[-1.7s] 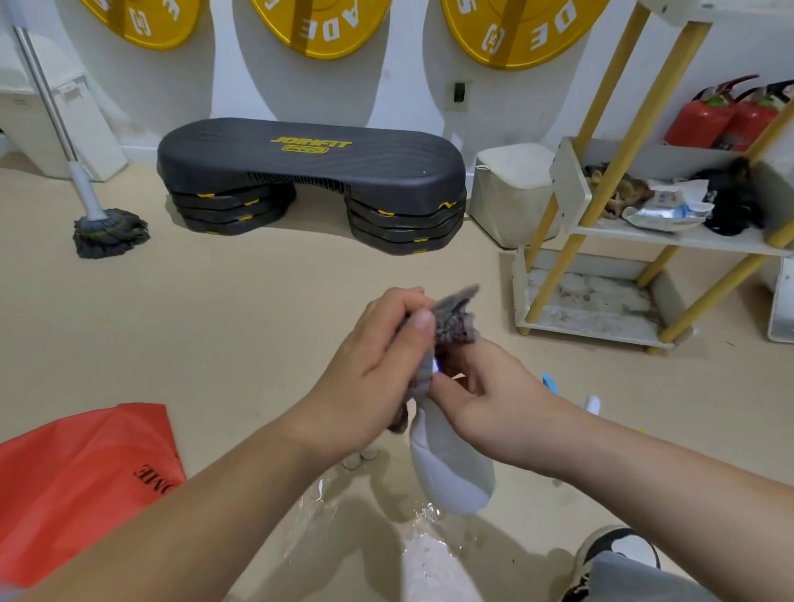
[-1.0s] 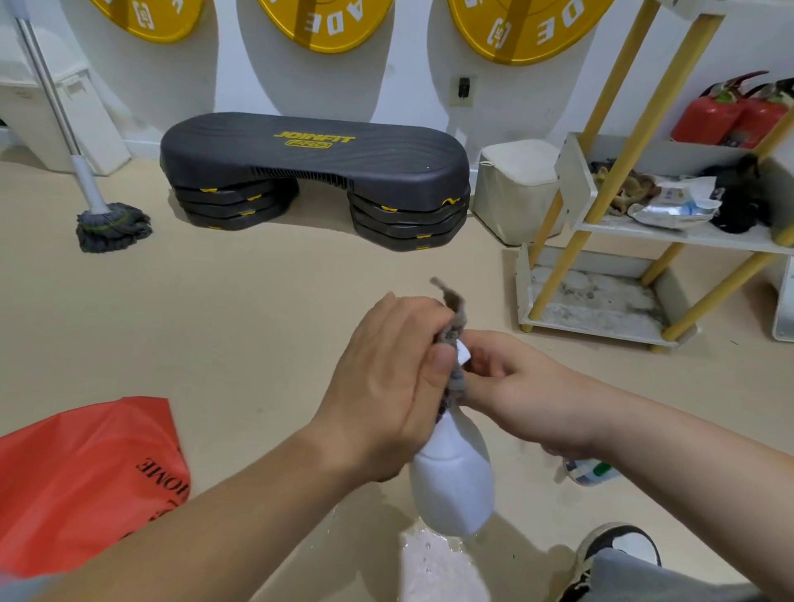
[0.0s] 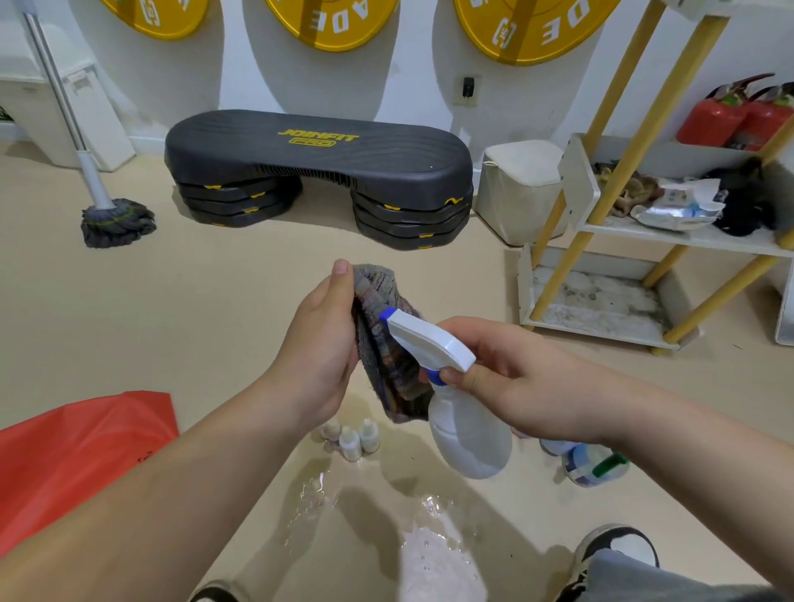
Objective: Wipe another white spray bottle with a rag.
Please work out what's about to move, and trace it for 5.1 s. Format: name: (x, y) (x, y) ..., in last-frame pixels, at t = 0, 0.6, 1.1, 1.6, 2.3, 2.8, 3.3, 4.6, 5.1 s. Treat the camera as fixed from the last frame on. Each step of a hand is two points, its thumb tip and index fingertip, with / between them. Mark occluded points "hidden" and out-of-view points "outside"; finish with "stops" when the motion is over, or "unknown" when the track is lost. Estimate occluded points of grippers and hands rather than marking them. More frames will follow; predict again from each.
gray striped rag: (388, 345) (361, 455) (347, 364) (387, 349) (444, 352) (466, 444) (400, 411) (412, 404) (402, 350)
white spray bottle with blue trigger: (462, 410) (452, 460) (448, 400) (451, 379) (434, 382) (428, 400) (462, 350) (476, 322) (456, 343)
left hand: (338, 265)/(383, 284) (405, 283)/(402, 337) (344, 243)/(336, 297) (366, 273)/(395, 304) (455, 352)/(443, 357) (440, 321)/(465, 351) (401, 339)/(434, 359) (400, 325)/(426, 336) (406, 347)/(408, 338)
right hand: (450, 367)/(429, 369) (427, 360)/(410, 367) (438, 314)/(434, 343) (471, 283)/(463, 314) (459, 285)/(449, 312) (458, 292)/(442, 314) (514, 263)/(496, 278) (546, 252)/(530, 267) (504, 267)/(495, 279)

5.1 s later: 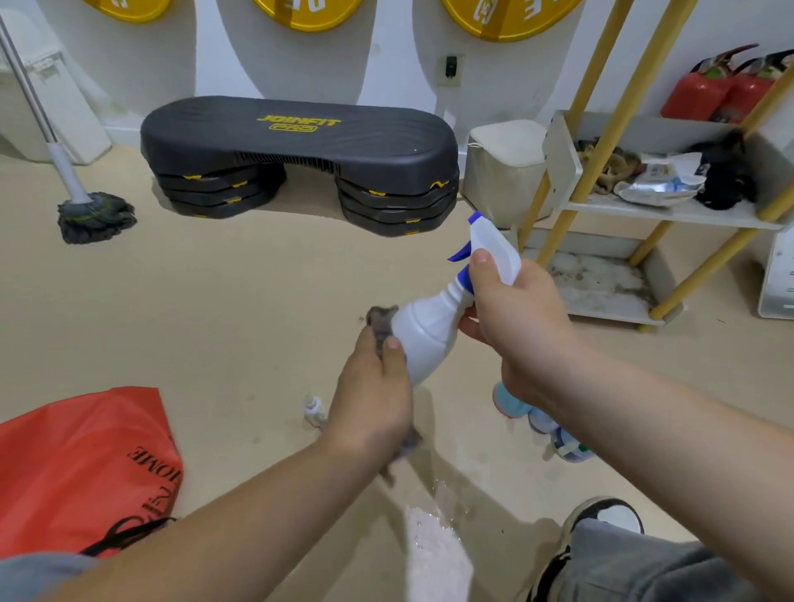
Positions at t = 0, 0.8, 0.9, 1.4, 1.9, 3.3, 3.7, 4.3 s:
gray striped rag: (382, 333) (432, 349) (443, 350) (430, 355) (430, 374) (431, 364) (404, 374) (403, 287)
white spray bottle with blue trigger: (434, 323) (425, 335) (429, 335) (430, 335) (398, 393) (433, 359) (447, 304) (435, 321)
left hand: (385, 329)/(389, 321) (455, 360)/(433, 324) (448, 362)/(430, 294) (449, 379)/(417, 295) (417, 352)/(439, 333) (426, 321)/(425, 335) (378, 312)/(416, 359) (454, 354)/(420, 293)
right hand: (480, 245)/(471, 257) (446, 262)/(437, 290) (447, 266)/(435, 295) (453, 271)/(442, 302) (434, 271)/(430, 313) (453, 262)/(439, 283) (515, 231)/(499, 244) (447, 269)/(439, 305)

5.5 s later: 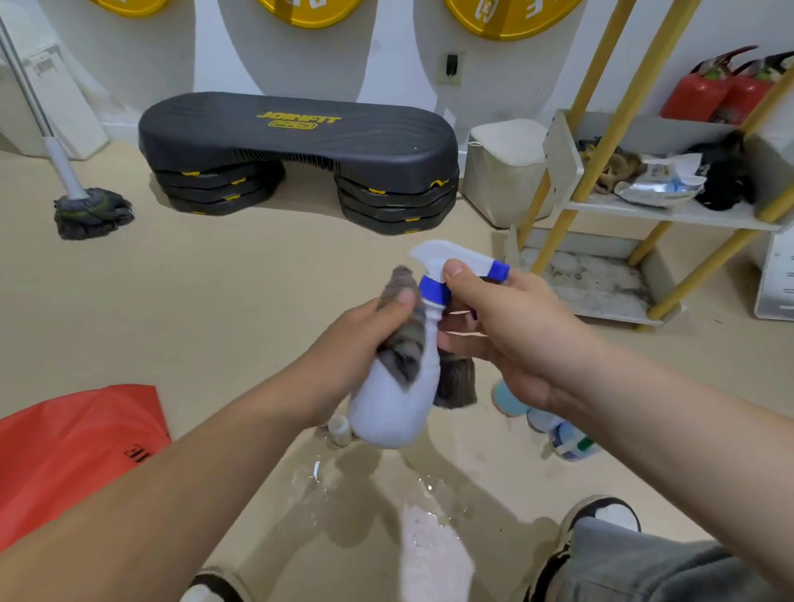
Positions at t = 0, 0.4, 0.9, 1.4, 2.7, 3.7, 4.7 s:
gray striped rag: (404, 341) (470, 381) (417, 333) (390, 300) (444, 348) (429, 328) (393, 361)
white spray bottle with blue trigger: (407, 366) (414, 387) (442, 371) (415, 382) (436, 378) (432, 323) (433, 360)
left hand: (409, 290)/(429, 324) (420, 301)/(456, 318) (434, 296)/(442, 313) (425, 329)/(423, 273) (441, 337)/(454, 350) (420, 345)/(428, 328) (401, 343)/(400, 367)
right hand: (446, 271)/(427, 279) (445, 267)/(421, 298) (453, 265)/(445, 292) (435, 295)/(418, 300) (461, 268)/(462, 279) (449, 298)/(447, 325) (460, 276)/(458, 295)

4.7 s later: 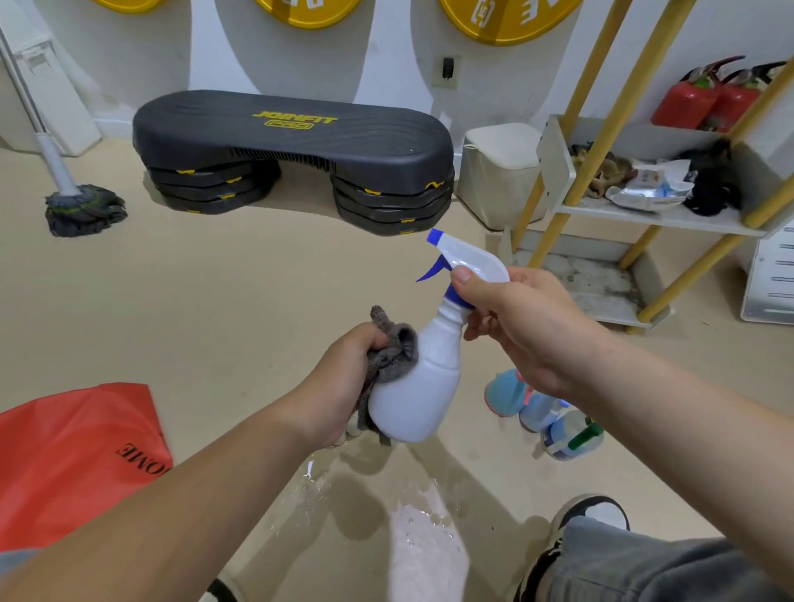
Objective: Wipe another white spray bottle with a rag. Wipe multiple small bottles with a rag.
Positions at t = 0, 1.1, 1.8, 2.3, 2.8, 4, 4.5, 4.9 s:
gray striped rag: (388, 360) (440, 435) (455, 489) (442, 487) (344, 479) (348, 429) (333, 375) (356, 363)
white spray bottle with blue trigger: (427, 360) (512, 399) (547, 461) (542, 466) stops
small white mist bottle: (354, 420) (354, 420) (354, 420) (354, 420) (354, 420) (381, 408) (402, 353) (444, 337)
left hand: (396, 343)/(395, 367) (427, 401)/(444, 413) (457, 458)/(460, 468) (439, 460)/(447, 468) (331, 413)/(344, 447) (368, 390)/(363, 395) (360, 299)/(363, 322) (330, 282)/(364, 318)
right hand: (454, 277)/(452, 296) (552, 335)/(553, 346) (558, 448)/(566, 451) (554, 448)/(581, 438) (400, 424)/(406, 423) (383, 429)/(396, 402) (385, 372)/(400, 365) (413, 350)/(439, 345)

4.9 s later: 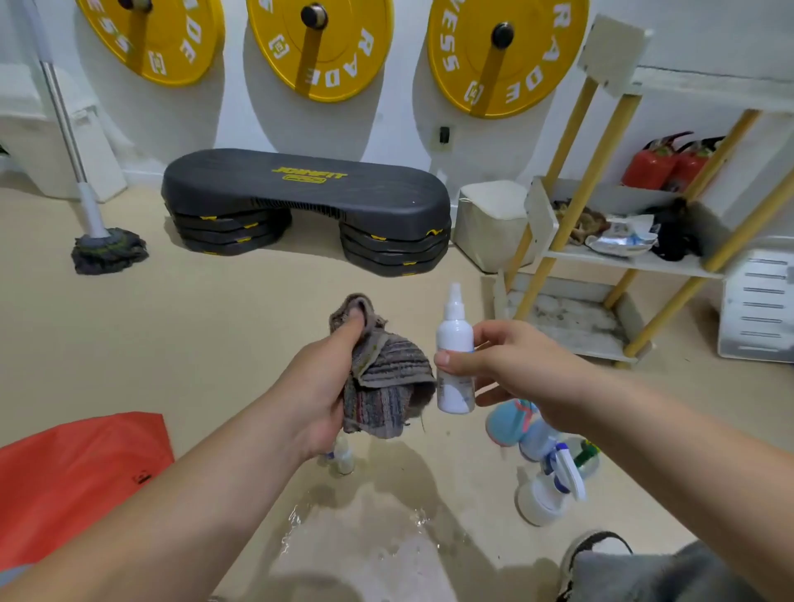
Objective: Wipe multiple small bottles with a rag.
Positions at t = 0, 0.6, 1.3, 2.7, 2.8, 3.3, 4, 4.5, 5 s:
gray striped rag: (385, 375) (388, 359) (398, 411) (425, 345) (417, 357) (413, 397) (396, 381) (397, 357) (398, 375)
small white mist bottle: (455, 355) (433, 349) (453, 336) (443, 383) (444, 378) (427, 375) (413, 374) (418, 385) (426, 365)
left hand: (366, 307)/(390, 338) (401, 328)/(419, 350) (410, 390)/(417, 371) (416, 349)/(445, 348) (408, 336)/(435, 323) (403, 337)/(420, 346) (390, 318)/(418, 348) (378, 343)/(391, 332) (373, 326)/(397, 337)
right hand: (434, 361)/(452, 361) (433, 358)/(414, 344) (458, 344)/(430, 341) (431, 366)/(425, 369) (428, 368)/(423, 370) (416, 380)/(426, 392) (409, 384)/(440, 396) (403, 395)/(437, 398) (410, 371)/(434, 374)

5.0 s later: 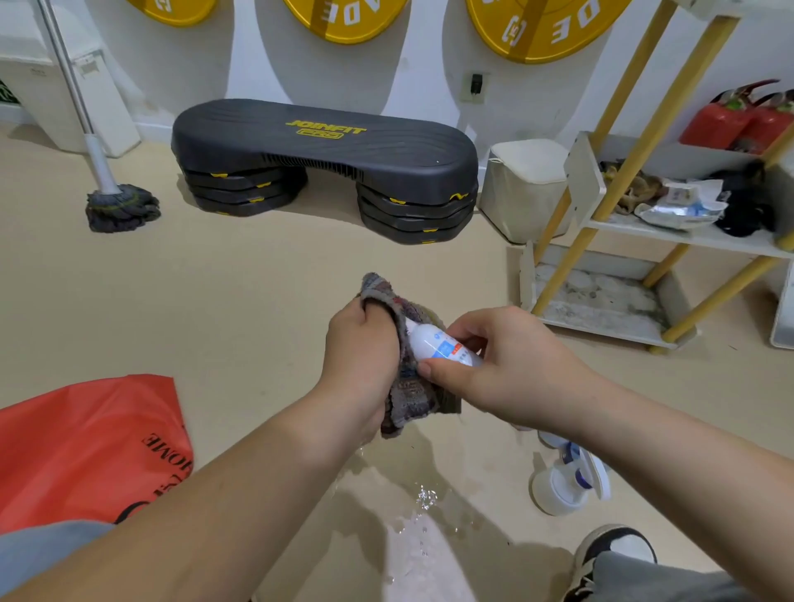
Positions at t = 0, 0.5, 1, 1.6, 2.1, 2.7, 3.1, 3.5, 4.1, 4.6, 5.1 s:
gray striped rag: (409, 360) (400, 335) (397, 344) (399, 324) (451, 400) (430, 417) (439, 355) (424, 424) (418, 413) (419, 417) (440, 337)
small white mist bottle: (443, 350) (449, 337) (443, 339) (451, 345) (458, 333) (457, 350) (468, 334) (464, 331) (455, 332) (462, 334) (478, 335)
left hand: (383, 302)/(410, 316) (380, 273)/(405, 285) (369, 280)/(385, 294) (383, 284)/(400, 292) (434, 314)/(478, 334) (453, 330)/(468, 374) (435, 341)/(448, 352) (435, 338)/(456, 365) (409, 336)/(433, 352) (447, 330)/(455, 355) (438, 326)/(446, 354)
right hand: (423, 358)/(451, 362) (435, 340)/(457, 349) (430, 342)/(451, 347) (435, 335)/(449, 352) (446, 332)/(444, 338) (484, 281)/(469, 301) (484, 280)/(501, 328) (490, 299)/(492, 311) (491, 292)/(494, 314) (498, 301)/(491, 316) (511, 297)/(506, 320)

